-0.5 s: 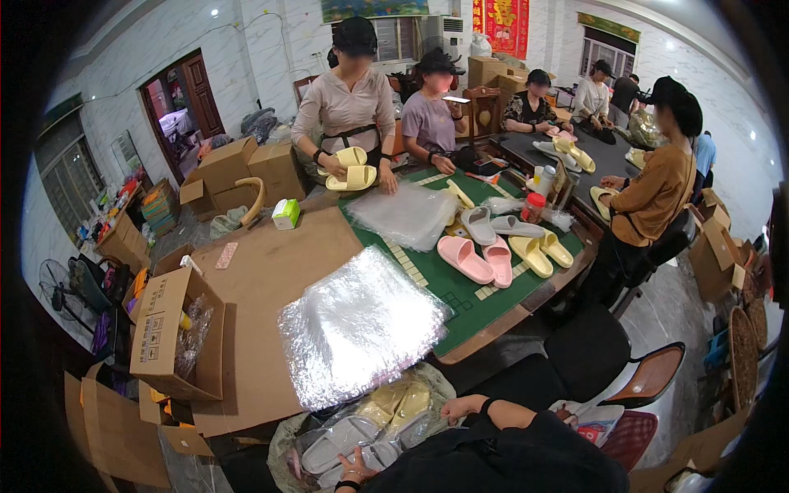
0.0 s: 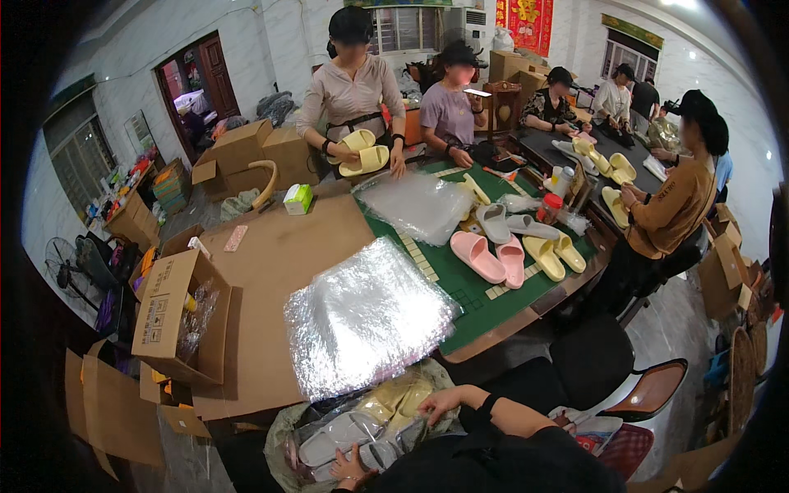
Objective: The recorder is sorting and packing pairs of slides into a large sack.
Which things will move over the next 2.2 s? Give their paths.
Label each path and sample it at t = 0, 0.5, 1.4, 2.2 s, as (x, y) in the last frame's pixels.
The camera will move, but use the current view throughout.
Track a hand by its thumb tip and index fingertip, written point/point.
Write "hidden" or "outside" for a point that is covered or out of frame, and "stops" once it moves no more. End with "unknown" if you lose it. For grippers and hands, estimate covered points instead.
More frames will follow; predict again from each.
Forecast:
pair of gray slides in clear plastic bag: (343, 447) (342, 457) (331, 466) (331, 466)
left hand: (378, 472)/(354, 445) (406, 476)/(404, 466) outside (447, 464)/(444, 459)
right hand: (427, 424)/(431, 416) (399, 442)/(401, 432) (399, 460)/(391, 461) (451, 459)/(463, 458)

